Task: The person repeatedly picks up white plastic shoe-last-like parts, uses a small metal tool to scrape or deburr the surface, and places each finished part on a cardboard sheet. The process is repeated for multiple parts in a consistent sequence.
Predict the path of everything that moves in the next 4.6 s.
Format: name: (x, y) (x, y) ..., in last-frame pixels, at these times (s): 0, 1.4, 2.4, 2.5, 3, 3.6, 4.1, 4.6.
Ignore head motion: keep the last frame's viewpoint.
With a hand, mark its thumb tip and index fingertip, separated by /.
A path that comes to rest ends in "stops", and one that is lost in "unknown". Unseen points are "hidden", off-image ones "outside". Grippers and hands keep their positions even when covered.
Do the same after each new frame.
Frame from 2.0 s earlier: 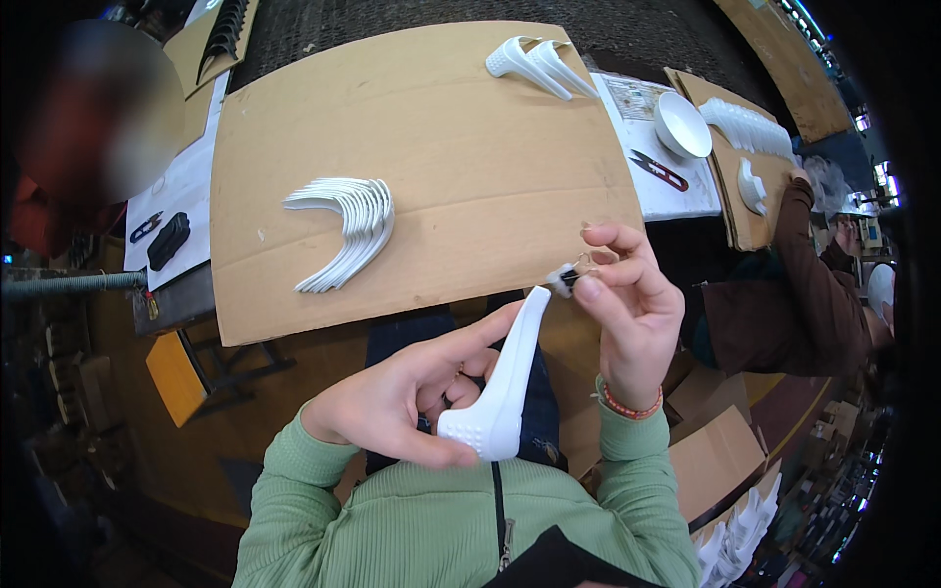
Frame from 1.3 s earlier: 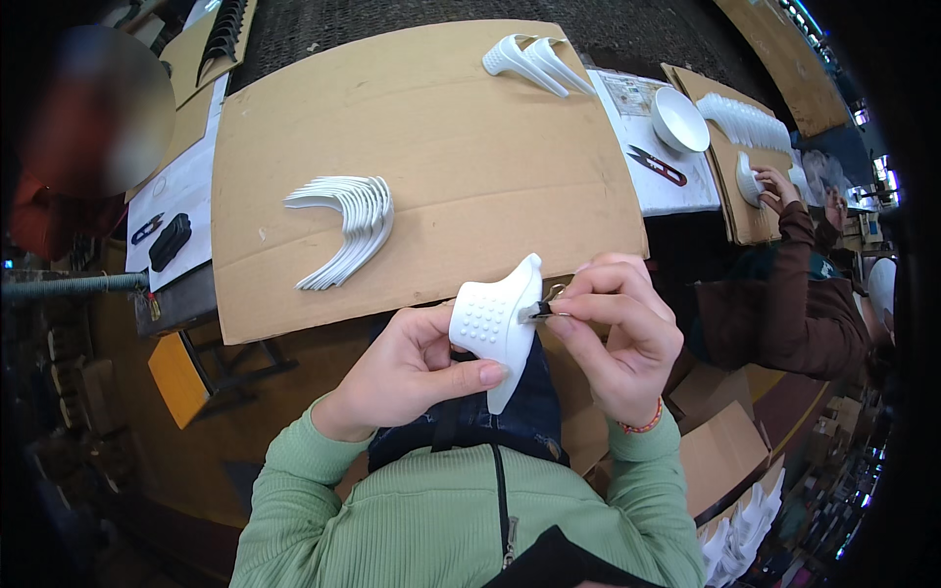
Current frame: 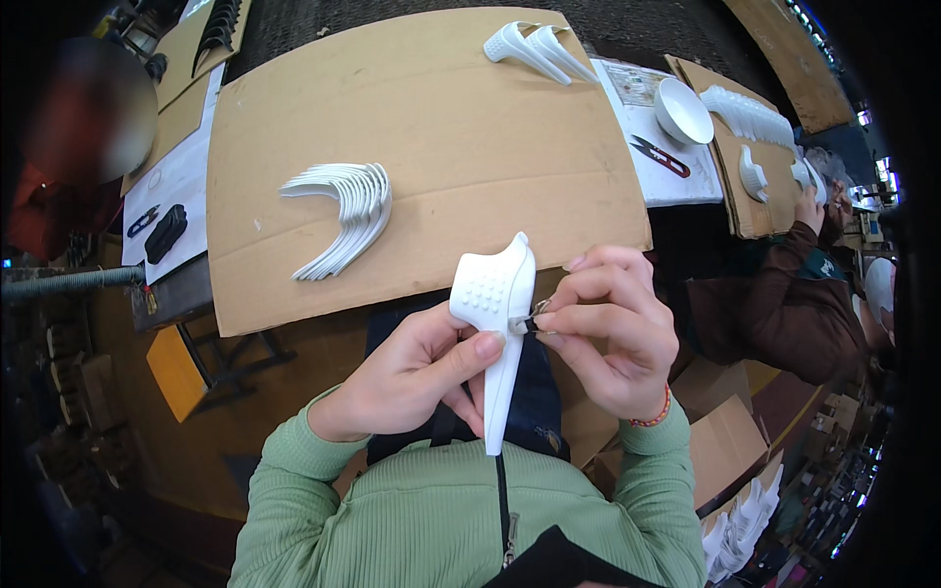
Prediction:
black binder clip with swab: (528, 323) (511, 388) (505, 371) (493, 403) (515, 353) (519, 327) (565, 319) (655, 215)
white curved plastic heel piece: (497, 306) (476, 277) (493, 266) (489, 245) (392, 49) (372, 83) (478, 52) (483, 49)
left hand: (493, 334)/(512, 339) (475, 302)/(499, 307) (461, 294)/(498, 298) (452, 276)/(488, 281) (384, 67)/(396, 63) (366, 108)/(356, 79) (467, 76)/(451, 49) (417, 113)/(409, 72)
right hand: (545, 337)/(549, 323) (536, 399)/(533, 387) (530, 372)/(533, 367) (522, 403)/(520, 404) (525, 355)/(534, 352) (532, 330)/(541, 325) (576, 324)/(584, 319) (666, 224)/(666, 219)

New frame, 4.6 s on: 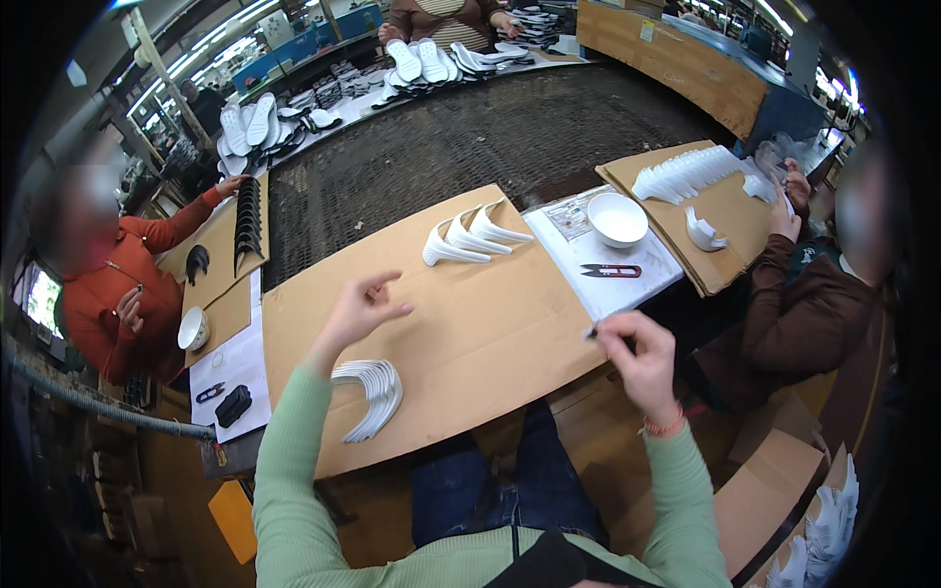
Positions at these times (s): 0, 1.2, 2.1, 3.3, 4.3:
black binder clip with swab: (593, 332) hidden (572, 356) (502, 476) (499, 466)
white curved plastic heel piece: hidden (278, 394) (468, 440) (469, 463) (472, 474)
left hand: (408, 312)/(397, 278) (281, 414)/(260, 386) (463, 475)/(466, 383) (470, 494)/(475, 399) (472, 503)/(462, 395)
right hand: (604, 335)/(603, 331) (622, 229)/(620, 226) (581, 356)/(577, 343) (514, 480)/(505, 482) (515, 472)/(505, 471)

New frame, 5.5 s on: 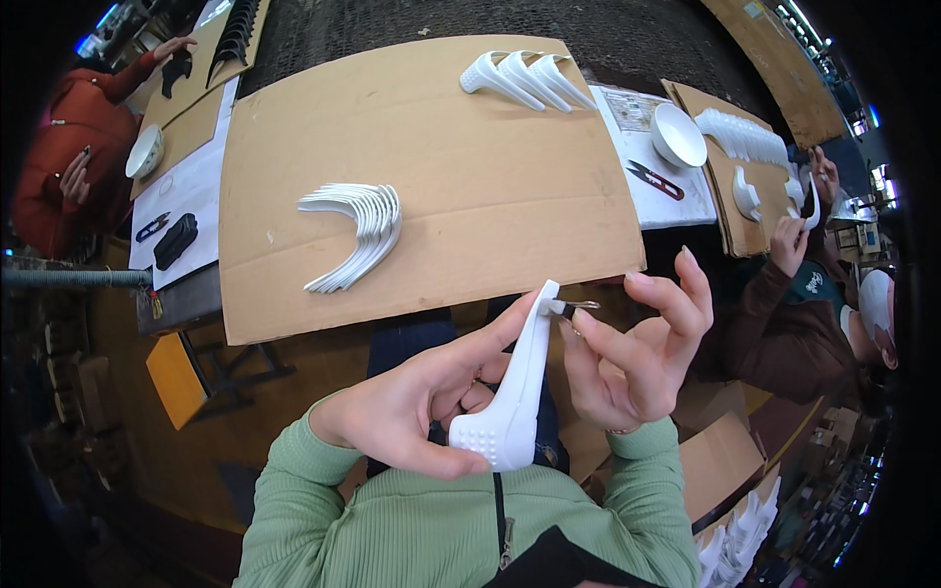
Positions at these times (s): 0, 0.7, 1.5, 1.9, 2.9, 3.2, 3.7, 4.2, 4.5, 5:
black binder clip with swab: (565, 309) (614, 322) (538, 324) (534, 332) (527, 351) (527, 362) (521, 387) (515, 407) (508, 431) (535, 299)
white curved plastic heel piece: (506, 415) (510, 352) (505, 325) (505, 325) (499, 312) (496, 308) (491, 301) (484, 297) (472, 285) (494, 298)
left hand: (484, 460)/(524, 296) (485, 394)/(517, 344) (501, 367)/(518, 354) (499, 363)/(517, 362) (493, 343)/(517, 347) (490, 337)/(515, 344) (485, 326)/(512, 336) (481, 321)/(506, 332) (467, 307)/(495, 317) (463, 341)/(500, 328)
right hand: (567, 327)/(575, 327) (616, 329)/(625, 316) (549, 335)/(556, 321) (548, 345)/(552, 327) (546, 361)/(548, 347) (545, 371)/(551, 357) (543, 392)/(543, 382) (539, 413)/(536, 409) (534, 439)/(537, 431) (544, 313)/(555, 294)

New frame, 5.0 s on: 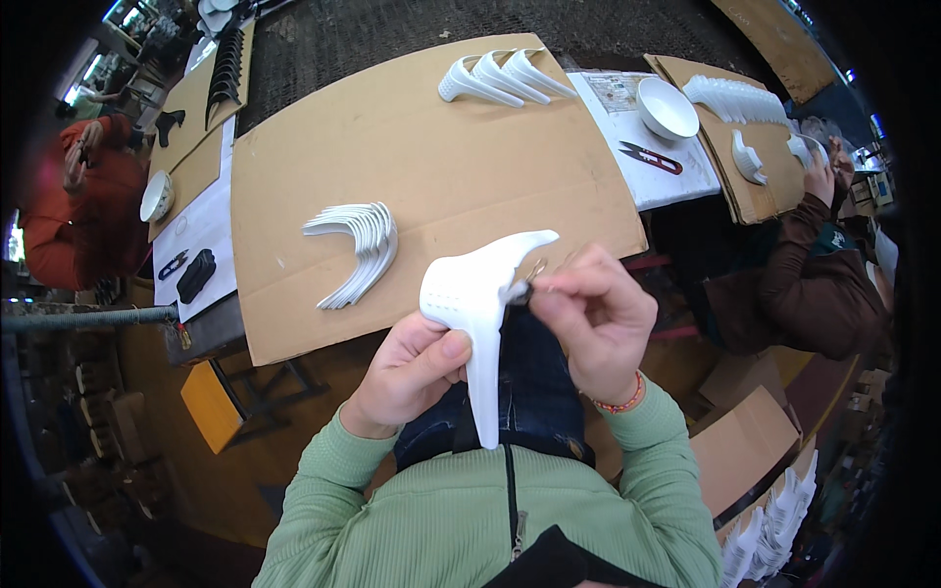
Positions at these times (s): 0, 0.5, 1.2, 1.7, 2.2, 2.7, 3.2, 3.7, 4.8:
black binder clip with swab: (519, 291) (470, 422) (512, 346) (537, 335) (570, 302) (678, 109) (674, 108) (670, 108) (571, 327)
white curved plastic heel piece: (473, 294) (393, 203) (329, 155) (416, 94) (435, 96) stops
white curved plastic heel piece: hidden hidden hidden hidden hidden hidden hidden (340, 253) (503, 341)
left hand: (453, 338)/(492, 323) (373, 227)/(404, 207) (321, 176)/(308, 152) (410, 117)/(394, 97) (426, 120)/(409, 90) (361, 229)/(343, 184) (337, 251)/(328, 211) (340, 241)/(342, 223) (496, 382)/(508, 288)
right hand: (531, 304)/(536, 284) (494, 417)/(488, 415) (527, 347)/(527, 339) (552, 335)/(553, 326) (587, 301)/(589, 293) (684, 112)/(687, 110) (671, 120)/(669, 114) (676, 110)/(679, 107) (581, 336)/(587, 315)

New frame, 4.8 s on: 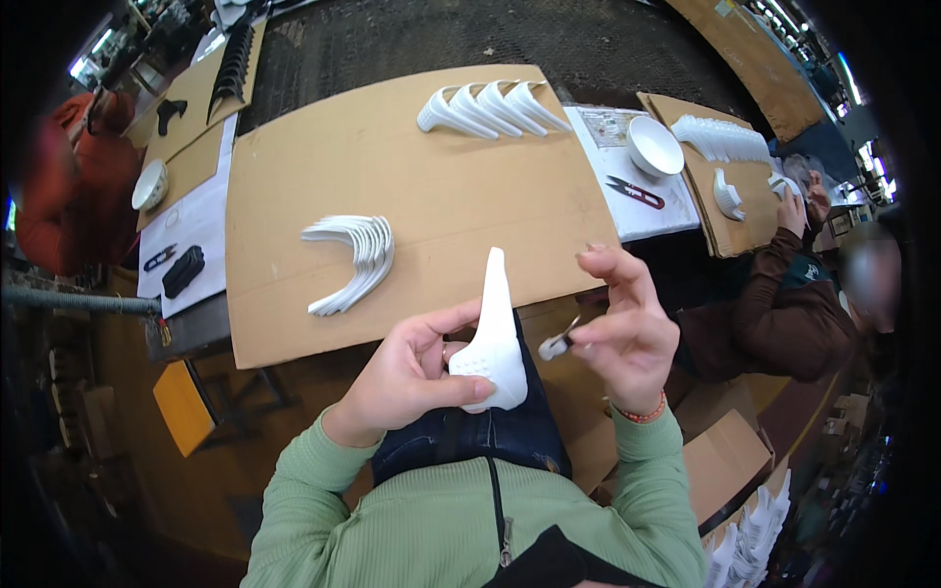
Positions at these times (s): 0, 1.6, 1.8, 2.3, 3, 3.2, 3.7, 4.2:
black binder clip with swab: (560, 344) (519, 381) (521, 376) (526, 356) (546, 324) (551, 313) (590, 323) (529, 326)
white curved plastic heel piece: (494, 356) (488, 380) (491, 383) (494, 394) (502, 421) (500, 423) (484, 354) (491, 333)
left hand: (488, 393)/(500, 307) (494, 417)/(493, 284) (495, 417)/(491, 283) (495, 429)/(499, 290) (490, 461)/(515, 311) (489, 460)/(516, 316) (469, 374)/(494, 349) (491, 374)/(510, 351)
right hand: (568, 353)/(575, 334) (532, 389)/(533, 387) (534, 383)/(536, 380) (539, 368)/(543, 361) (549, 341)/(557, 337) (556, 331)/(564, 326) (590, 332)/(600, 320) (539, 338)/(547, 320)

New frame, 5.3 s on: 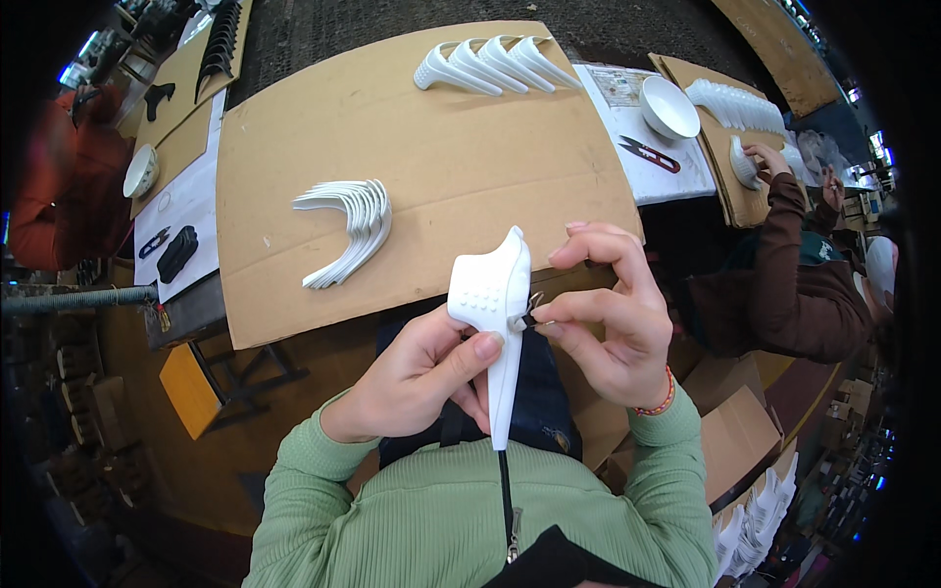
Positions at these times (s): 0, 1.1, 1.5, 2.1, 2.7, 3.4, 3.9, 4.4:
black binder clip with swab: (526, 320) (517, 369) (512, 390) (562, 251) (472, 403) (534, 310) (557, 310) (580, 290)
white curved plastic heel piece: (440, 69) (440, 69) (440, 69) (440, 69) (440, 69) (440, 69) (407, 84) (414, 82)
white curved plastic heel piece: (494, 298) (481, 278) (474, 273) (488, 279) (407, 189) (326, 120) hidden hidden
left hand: (489, 335)/(513, 333) (475, 309)/(503, 313) (471, 302)/(496, 305) (463, 323)/(503, 308) (384, 206)/(415, 196) (315, 152)/(303, 131) (404, 110)/(387, 86) (391, 113)/(370, 81)
right hand: (547, 331)/(546, 312) (536, 379)/(542, 364) (531, 396)/(535, 386) (571, 267)/(581, 247) (493, 396)/(491, 393) (544, 313)/(545, 303) (568, 313)/(572, 302) (593, 295)/(598, 287)

